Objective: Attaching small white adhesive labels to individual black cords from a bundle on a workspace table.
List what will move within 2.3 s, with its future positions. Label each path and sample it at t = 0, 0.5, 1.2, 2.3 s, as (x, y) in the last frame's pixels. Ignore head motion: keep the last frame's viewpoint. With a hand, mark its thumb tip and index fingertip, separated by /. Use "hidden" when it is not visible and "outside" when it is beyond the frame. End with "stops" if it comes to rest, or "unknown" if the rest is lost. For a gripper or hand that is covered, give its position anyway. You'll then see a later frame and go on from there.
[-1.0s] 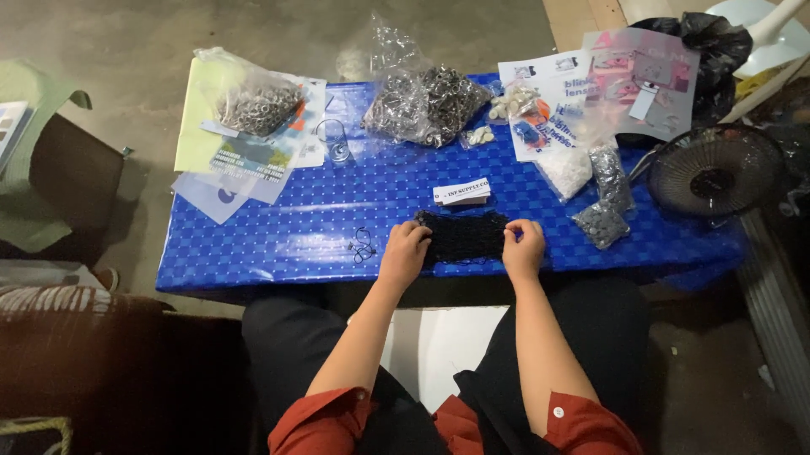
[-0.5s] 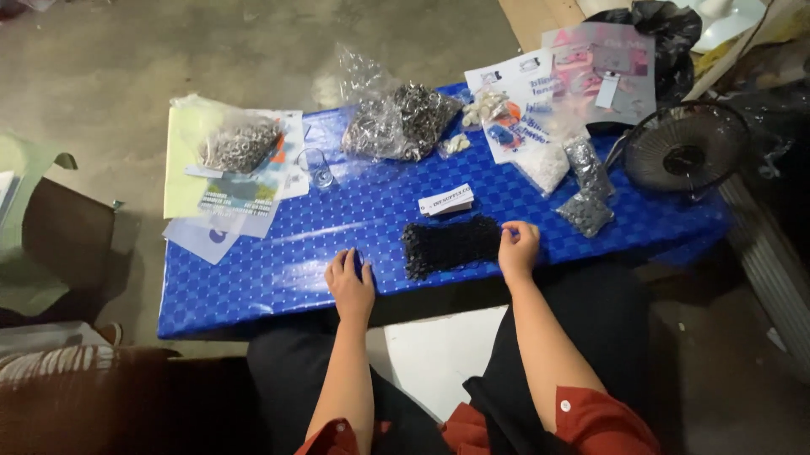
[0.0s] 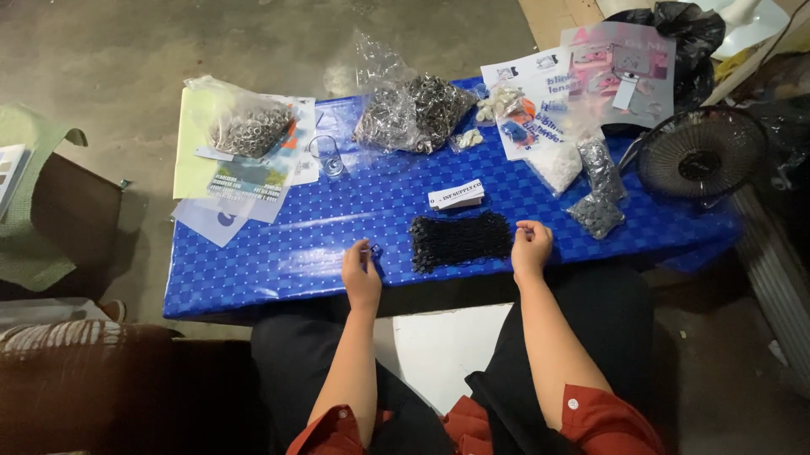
small tangle of thin black cord: (375, 253) (380, 246) (422, 254) (368, 261)
left hand: (368, 253)/(369, 242) (380, 247)/(365, 235) (415, 262)/(416, 248) (366, 260)/(367, 252)
right hand: (520, 233)/(518, 228) (482, 230)/(476, 228) (436, 249)/(434, 247) (556, 196)/(558, 194)

